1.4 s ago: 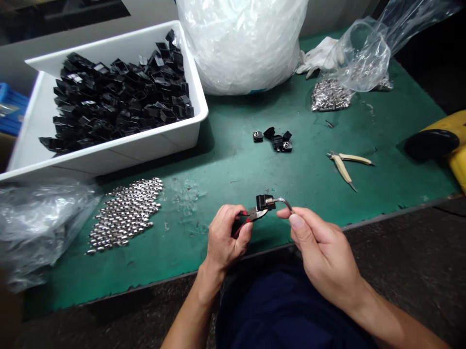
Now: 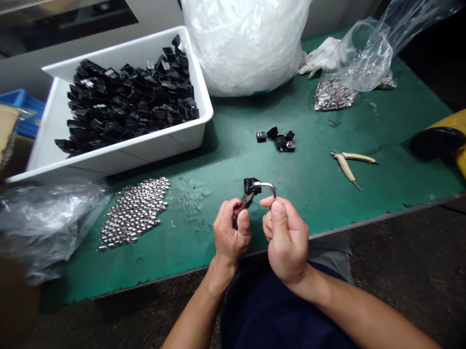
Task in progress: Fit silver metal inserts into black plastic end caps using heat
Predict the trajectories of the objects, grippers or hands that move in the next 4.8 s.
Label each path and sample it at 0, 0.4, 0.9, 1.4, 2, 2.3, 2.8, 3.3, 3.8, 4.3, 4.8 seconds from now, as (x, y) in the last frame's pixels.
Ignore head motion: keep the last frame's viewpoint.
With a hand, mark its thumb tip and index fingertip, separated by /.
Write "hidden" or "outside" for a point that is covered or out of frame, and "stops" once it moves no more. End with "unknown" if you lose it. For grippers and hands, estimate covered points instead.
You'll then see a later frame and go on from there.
red-handled pliers: (242, 206) (239, 203) (236, 200) (234, 198) (228, 196) (224, 197) (229, 199) (239, 204) (252, 208) (258, 208) (260, 211)
L-shaped hex key: (275, 195) (269, 193) (262, 189) (256, 191) (246, 189) (239, 191) (248, 189) (271, 189) (296, 195) (301, 198) (304, 204)
black plastic end cap: (251, 185) (246, 182) (240, 177) (235, 175) (226, 173) (222, 175) (229, 178) (249, 182) (270, 194) (279, 202) (281, 209)
silver metal insert: (258, 184) (253, 181) (247, 175) (242, 173) (232, 170) (227, 172) (234, 175) (257, 179) (280, 190) (287, 199) (291, 207)
left hand: (244, 211)/(244, 204) (242, 210)/(242, 203) (239, 206)/(240, 201) (234, 205)/(238, 200) (228, 203)/(235, 200) (222, 203)/(235, 195) (228, 207)/(235, 200) (244, 208)/(244, 204) (255, 214)/(252, 210) (261, 217)/(252, 209) (262, 219)/(251, 209)
right hand: (277, 206)/(260, 206) (271, 204)/(254, 203) (264, 197)/(247, 202) (261, 194)/(245, 206) (250, 187)/(240, 201) (243, 179)/(222, 195) (257, 185)/(240, 203) (275, 193)/(267, 218) (302, 199)/(310, 227) (302, 197)/(318, 223) (304, 202)/(330, 224)

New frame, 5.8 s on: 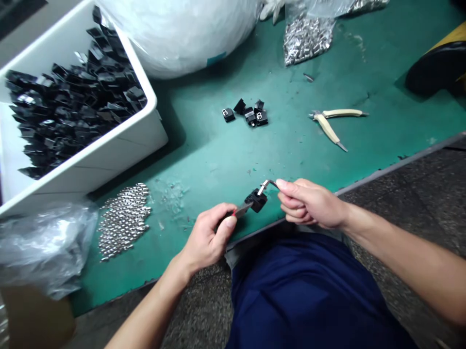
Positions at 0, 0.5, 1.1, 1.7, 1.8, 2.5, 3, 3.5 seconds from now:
red-handled pliers: (234, 213) (234, 213) (202, 210) (65, 162) (118, 172) (221, 191) (232, 180) (232, 180)
L-shaped hex key: (275, 184) (273, 191) (277, 185) (247, 182) (241, 188) (278, 167) (281, 169) (282, 167)
black plastic end cap: (256, 201) (254, 199) (219, 187) hidden hidden hidden hidden hidden
silver metal insert: (261, 191) (257, 194) (259, 185) (237, 180) (234, 185) (243, 177) (249, 173) (250, 173)
left hand: (233, 216)/(238, 219) (233, 220)/(239, 220) (191, 215)/(206, 212) (80, 164)/(51, 164) (127, 182)/(101, 173) (224, 201)/(216, 188) (237, 191)/(223, 183) (236, 192)/(218, 187)
right hand: (277, 180)/(303, 205) (278, 189)/(301, 215) (275, 184)/(292, 214) (251, 181)/(264, 206) (249, 186)/(261, 206) (281, 172)/(281, 174) (286, 172)/(284, 172) (286, 170)/(284, 172)

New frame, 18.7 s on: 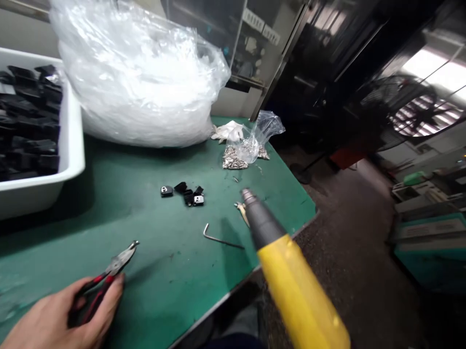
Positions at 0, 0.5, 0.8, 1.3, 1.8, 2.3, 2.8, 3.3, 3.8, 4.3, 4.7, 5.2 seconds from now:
silver metal insert: hidden hidden hidden (149, 341) (157, 336) (159, 336) (161, 335) (160, 336) (156, 338) (160, 335) stops
yellow heat gun: hidden (303, 192) (301, 198) (283, 215) stops
cream-handled cutters: (242, 211) (242, 211) (242, 211) (248, 217) outside outside outside outside outside outside outside outside

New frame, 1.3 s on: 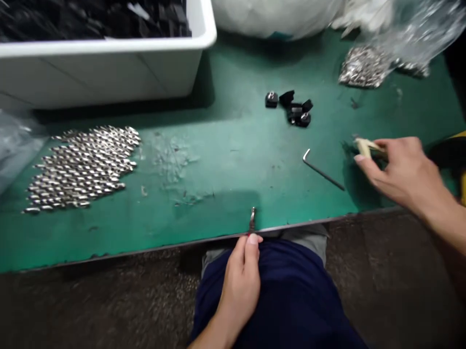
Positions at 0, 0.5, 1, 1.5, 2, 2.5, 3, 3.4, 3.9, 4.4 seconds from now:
cream-handled cutters: (370, 148) (269, 220) (261, 220) (261, 219) (260, 218) (262, 218) (257, 217) (260, 216) stops
left hand: (255, 239)/(263, 245) (256, 240)/(265, 243) (257, 239)/(266, 245) (256, 239)/(266, 243) (256, 239)/(266, 246) (255, 238)/(265, 249) (256, 239)/(266, 242) (257, 239)/(266, 246) (256, 239)/(266, 243) (254, 236)/(264, 254)
right hand: (359, 161)/(369, 147) (273, 229)/(276, 237) (266, 230)/(271, 236) (267, 229)/(273, 243) (266, 229)/(272, 247) (269, 226)/(278, 247) (265, 221)/(280, 246) (272, 229)/(283, 243) (266, 214)/(286, 240) (266, 217)/(283, 242)

